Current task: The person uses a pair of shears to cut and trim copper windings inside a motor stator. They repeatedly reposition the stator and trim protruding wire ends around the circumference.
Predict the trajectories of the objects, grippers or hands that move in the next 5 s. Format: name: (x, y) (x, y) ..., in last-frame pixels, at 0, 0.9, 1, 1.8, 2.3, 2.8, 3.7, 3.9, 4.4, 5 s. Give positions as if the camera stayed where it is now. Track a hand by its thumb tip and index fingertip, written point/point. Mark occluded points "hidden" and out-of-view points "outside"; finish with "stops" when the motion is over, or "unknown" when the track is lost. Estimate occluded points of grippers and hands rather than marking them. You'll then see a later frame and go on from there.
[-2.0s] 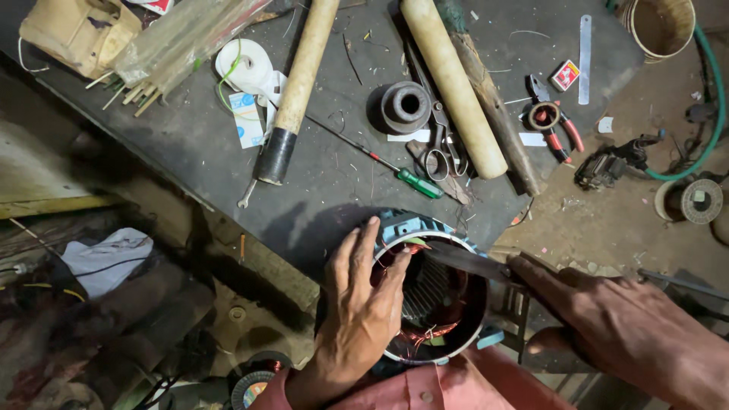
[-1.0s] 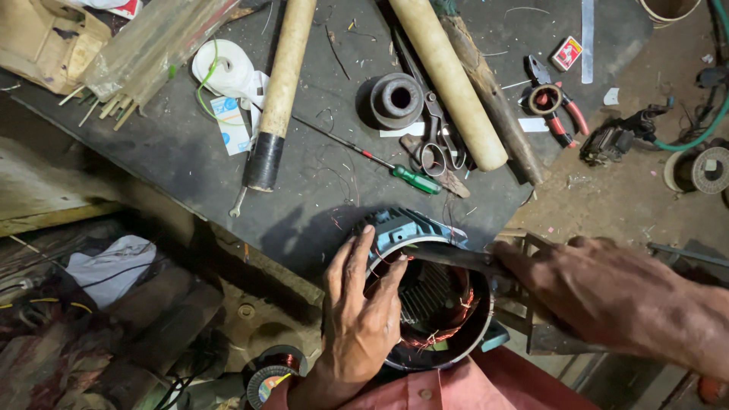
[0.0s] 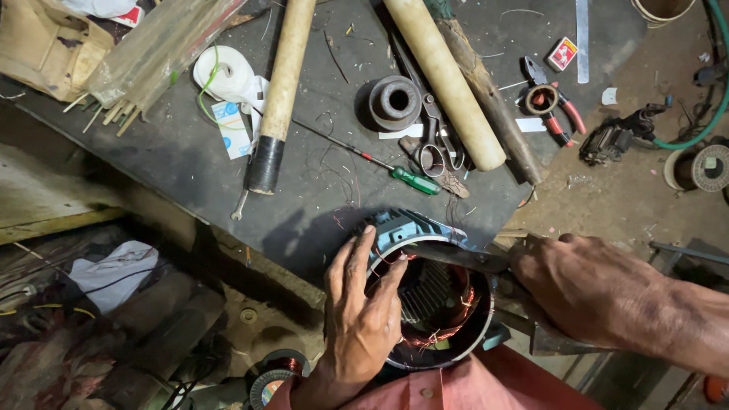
blue motor stator with copper windings: (428, 292) (428, 298) (429, 299) (426, 294) (425, 294) (421, 300) (409, 294) (418, 311) (414, 298) (415, 303)
large metal shears: (490, 263) (579, 254) (566, 233) (453, 197) (453, 196) (497, 224) (504, 301) (532, 306) (500, 285) (479, 291)
left hand: (387, 289)/(401, 256) (398, 285)/(401, 264) (401, 287)/(405, 260) (412, 275)/(416, 245) (408, 270)/(417, 241) (364, 313)/(345, 253) (413, 256)/(421, 214) (432, 270)/(459, 241) (490, 235)/(492, 211) (367, 249)/(390, 228)
right hand: (532, 284)/(551, 289) (569, 304)/(576, 263) (533, 277)/(550, 237) (426, 247)/(451, 191) (428, 242)/(450, 191) (483, 270)/(472, 208) (475, 302)/(504, 280) (494, 308)/(514, 283) (462, 308)/(511, 285) (461, 325)/(513, 293)

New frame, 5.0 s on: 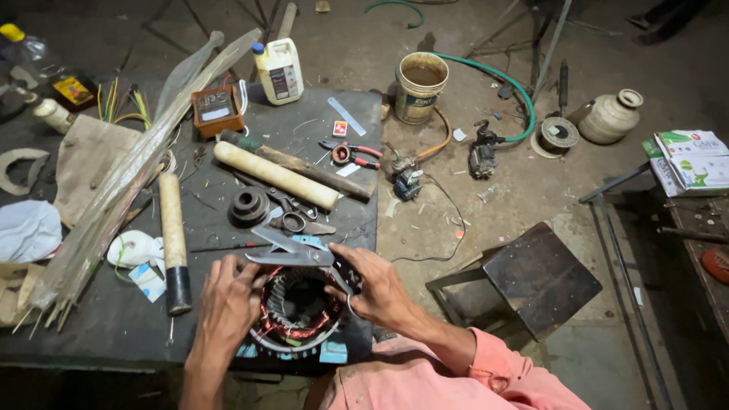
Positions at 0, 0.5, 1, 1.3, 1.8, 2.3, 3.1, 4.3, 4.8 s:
large metal shears: (316, 257) (338, 249) (264, 245) (258, 252) (260, 250) stops
left hand: (252, 289)/(256, 263) (267, 289)/(258, 282) (290, 279)/(288, 277) (286, 278)/(281, 275) (284, 276)/(283, 266) (289, 279)/(285, 271) (284, 282)/(283, 271) (287, 284)/(280, 279) (284, 289)/(280, 272)
right hand: (328, 291)/(332, 244) (341, 284)/(346, 237) (313, 263)/(282, 228) (308, 268)/(276, 236) (299, 257)/(279, 238) (316, 261)/(284, 234) (302, 260)/(286, 231) (298, 278)/(278, 228) (300, 275)/(276, 234)

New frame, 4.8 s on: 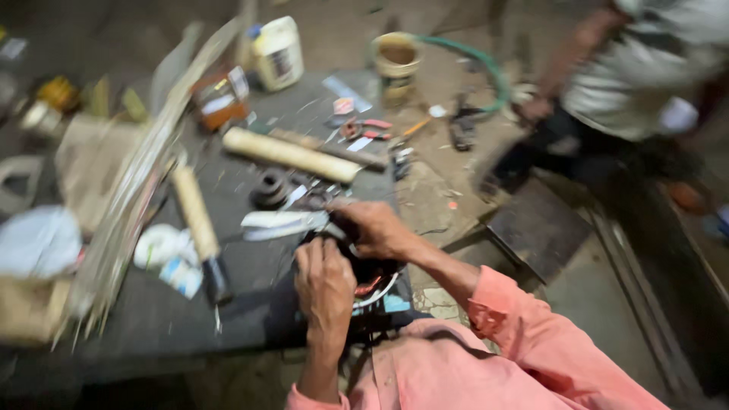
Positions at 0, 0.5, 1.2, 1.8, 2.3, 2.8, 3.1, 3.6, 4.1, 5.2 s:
blue motor stator with copper windings: (359, 271) (354, 250) (355, 248) (350, 251) (349, 248) (349, 249) (351, 252) (352, 252) (358, 250) (357, 255)
large metal shears: (312, 220) (362, 170) (368, 193) (368, 199) (364, 201) (367, 205) (349, 201) (342, 201) (335, 178) (330, 192)
left hand: (337, 255)/(331, 240) (318, 259)/(308, 230) (332, 255)/(315, 239) (333, 259)/(314, 242) (333, 260)/(315, 243) (334, 261)/(317, 245) (336, 261)/(318, 246) (334, 260)/(319, 248) (337, 244)/(322, 223) (336, 241)/(323, 226)
right hand: (348, 241)/(323, 203) (378, 201)/(353, 156) (402, 207)/(362, 183) (399, 210)/(373, 190) (388, 204)/(355, 196) (398, 199)/(406, 176) (378, 202)/(353, 202) (373, 201)/(347, 210) (343, 219)/(338, 172) (332, 228)/(328, 188)

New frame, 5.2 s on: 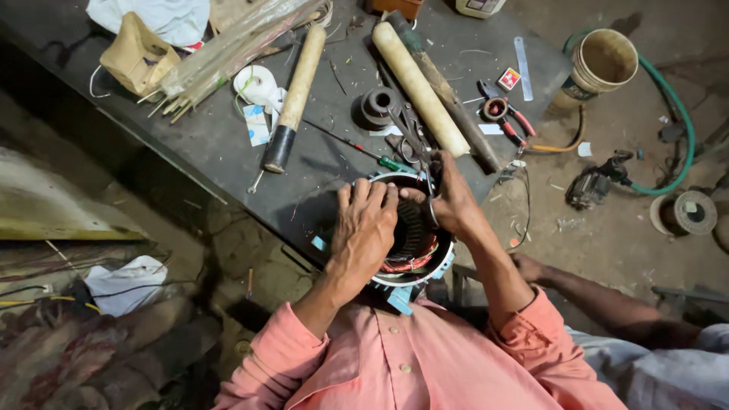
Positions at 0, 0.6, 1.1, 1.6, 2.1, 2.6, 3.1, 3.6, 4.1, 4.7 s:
large metal shears: (424, 157) (424, 157) (424, 160) (425, 156) (425, 158) (428, 156) (446, 162) (448, 167) (447, 169) (442, 166)
left hand: (391, 208)/(391, 184) (403, 188)/(400, 183) (390, 205)/(389, 195) (393, 206)/(390, 185) (394, 211)/(392, 187) (400, 213)/(400, 186) (401, 209)/(406, 191) (416, 193)/(414, 180) (408, 195)/(407, 188) (414, 193)/(414, 182)
right hand: (398, 192)/(425, 152) (395, 190)/(428, 151) (395, 190)/(427, 150) (397, 188)/(428, 154) (398, 184)/(429, 150) (400, 179)/(431, 148) (419, 179)/(437, 157) (418, 182)/(443, 159) (418, 183)/(443, 160) (410, 191)/(438, 159)

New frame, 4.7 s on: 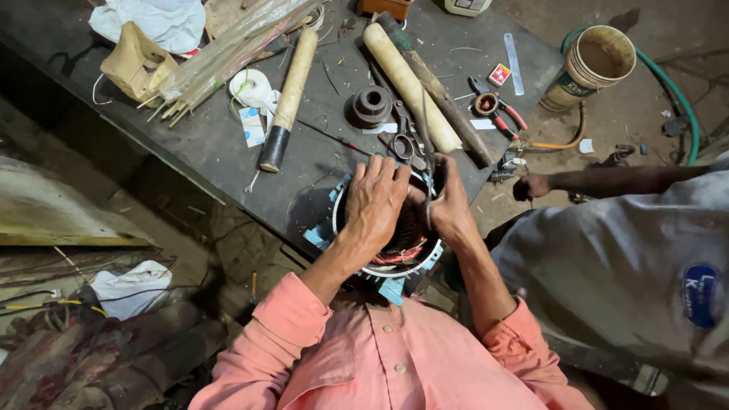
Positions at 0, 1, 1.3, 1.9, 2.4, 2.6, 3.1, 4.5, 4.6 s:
large metal shears: (429, 157) (416, 156) (415, 157) (477, 181) (447, 198) (447, 208) (459, 209) (447, 193) (439, 185)
left hand: (403, 185)/(403, 174) (398, 194)/(400, 188) (387, 192)/(396, 178) (373, 202)/(370, 178) (365, 210)/(365, 180) (364, 210)/(363, 177) (362, 209)/(361, 181) (365, 215)/(364, 191) (364, 216)/(364, 192)
right hand: (399, 183)/(426, 151) (389, 182)/(418, 141) (385, 181)/(418, 143) (460, 216)/(477, 166) (466, 241)/(458, 189) (470, 252)/(469, 203) (500, 239)/(538, 217) (468, 204)/(505, 203) (458, 199)/(486, 194)

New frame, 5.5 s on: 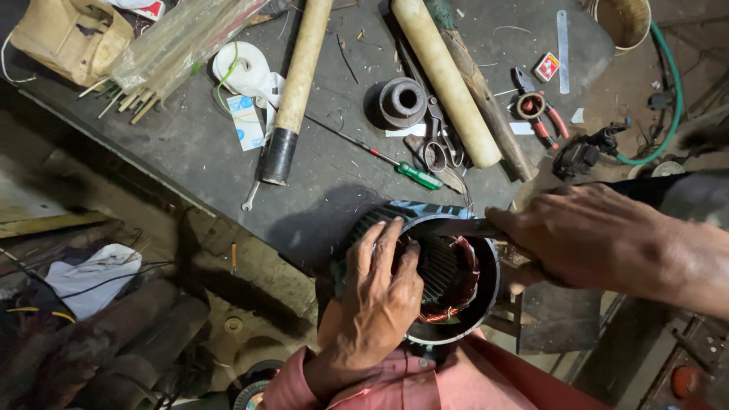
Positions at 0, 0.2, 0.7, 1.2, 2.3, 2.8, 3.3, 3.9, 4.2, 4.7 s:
large metal shears: (485, 228) (484, 227) (485, 228) (482, 227) (510, 231) (479, 229) (476, 225) (507, 194) (464, 189) (463, 185)
left hand: (409, 270)/(409, 245) (410, 270)/(409, 245) (410, 272)/(409, 245) (409, 272)/(410, 245) (408, 272)/(409, 249) (402, 266)/(404, 248) (400, 266)/(400, 246) (424, 259)/(435, 226) (427, 252)/(437, 224) (430, 252)/(434, 223)
right hand: (520, 282)/(514, 230) (512, 285)/(510, 232) (512, 288)/(513, 232) (508, 265)/(518, 244) (555, 277)/(558, 245) (506, 267)/(497, 239) (491, 266)/(493, 249) (472, 239)/(509, 177) (435, 228)/(475, 174) (434, 223)/(469, 175)

